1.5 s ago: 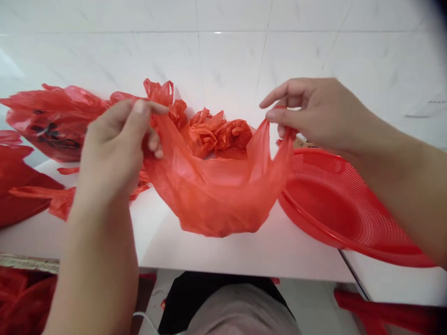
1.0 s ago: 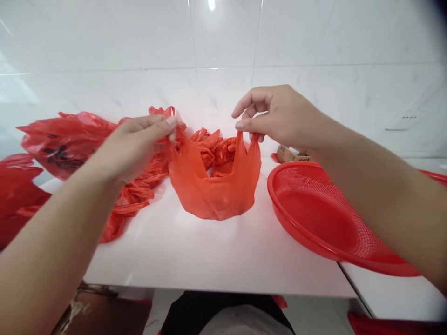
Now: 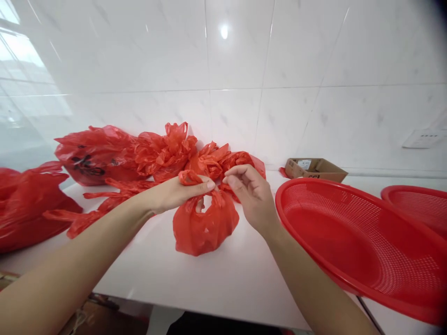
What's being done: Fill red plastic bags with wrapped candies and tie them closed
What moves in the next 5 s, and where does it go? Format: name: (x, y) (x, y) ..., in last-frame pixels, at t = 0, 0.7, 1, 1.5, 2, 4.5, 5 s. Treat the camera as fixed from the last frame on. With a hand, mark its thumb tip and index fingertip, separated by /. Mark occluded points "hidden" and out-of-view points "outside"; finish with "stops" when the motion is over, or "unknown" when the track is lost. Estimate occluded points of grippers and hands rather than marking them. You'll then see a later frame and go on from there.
small filled red plastic bag: (205, 221) (223, 223) (217, 215) (216, 215) (219, 214) outside outside
left hand: (218, 184)/(218, 201) (223, 193)/(232, 193) (186, 212)/(187, 221) (214, 203)/(211, 208) (206, 201)/(204, 206) outside outside
right hand: (228, 179)/(226, 178) (236, 191)/(233, 199) (244, 190)/(243, 197) (230, 200)/(228, 203) (242, 199)/(240, 202) (87, 321)/(73, 293) (79, 327)/(70, 292)

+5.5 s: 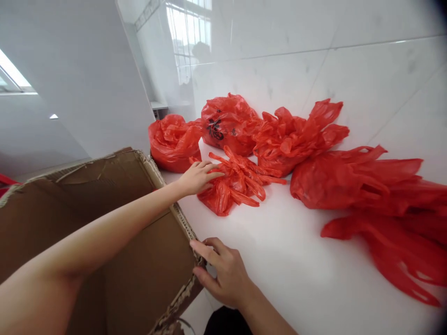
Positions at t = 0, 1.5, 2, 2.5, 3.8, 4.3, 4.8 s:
small knotted red plastic bag: (217, 194) hidden hidden (156, 207) (156, 207) hidden hidden
small knotted red plastic bag: (237, 181) (237, 181) (237, 181) (237, 181) (122, 204) (139, 206) (152, 208)

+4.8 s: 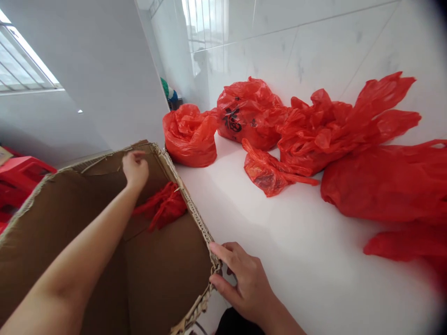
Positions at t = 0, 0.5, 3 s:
small knotted red plastic bag: (267, 173) (277, 177) (168, 216)

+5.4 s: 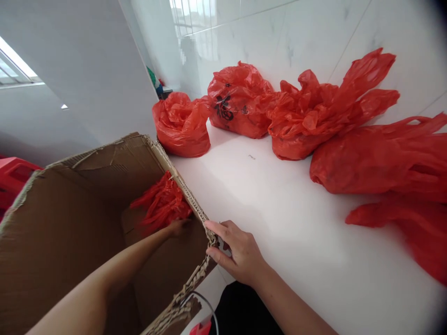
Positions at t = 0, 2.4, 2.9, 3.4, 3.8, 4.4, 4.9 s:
crumpled red plastic bag: hidden (374, 210) (371, 196) (375, 253) (375, 253) (363, 248) (389, 259)

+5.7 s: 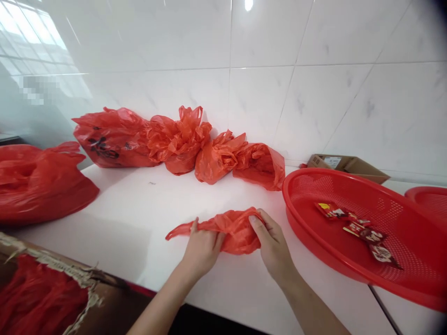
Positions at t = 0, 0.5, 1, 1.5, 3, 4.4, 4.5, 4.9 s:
crumpled red plastic bag: (227, 231) (236, 240) (211, 234) (224, 242) (261, 297) (255, 271) stops
red and yellow wrapped candies: (331, 210) (331, 210) (331, 210) (331, 210) hidden (271, 249) stops
red and white wrapped candies: (364, 229) (364, 229) (364, 229) (364, 229) (364, 229) (356, 227) (354, 226) (340, 198)
left hand: (221, 230)/(219, 247) (197, 235)/(187, 241) (183, 232)/(182, 221) (209, 225)/(185, 204) (228, 240)/(228, 228) (225, 253)/(227, 238) (221, 252)/(224, 237) (216, 251)/(219, 231)
right hand: (252, 216)/(256, 232) (281, 245)/(270, 226) (258, 226)/(252, 229) (255, 228)/(251, 231) unknown

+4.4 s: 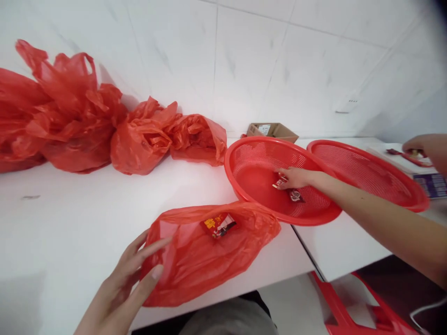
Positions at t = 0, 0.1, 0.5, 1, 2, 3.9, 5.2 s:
crumpled red plastic bag: (208, 251) (209, 248) (208, 249) (202, 258) (206, 251) (189, 248) (197, 249)
red and white wrapped candies: (281, 181) (279, 181) (268, 162) (197, 235) (184, 240) stops
small gold and red wrapped candy: hidden hidden (257, 166) (256, 175) hidden (194, 248) (190, 254)
small dark wrapped candy: hidden hidden (246, 191) (246, 191) (246, 191) (187, 230) (191, 252)
left hand: (160, 261)/(166, 239) (154, 262)/(161, 239) (151, 262)/(155, 233) (170, 262)/(167, 223) (153, 270)/(148, 230) (139, 269)/(145, 241) (143, 268)/(149, 245)
right hand: (279, 186)/(277, 174) (278, 188)/(276, 181) (264, 171)/(263, 169) (205, 237)/(189, 240) (260, 180)/(255, 170) (188, 236)/(188, 238) (209, 206)/(200, 190)

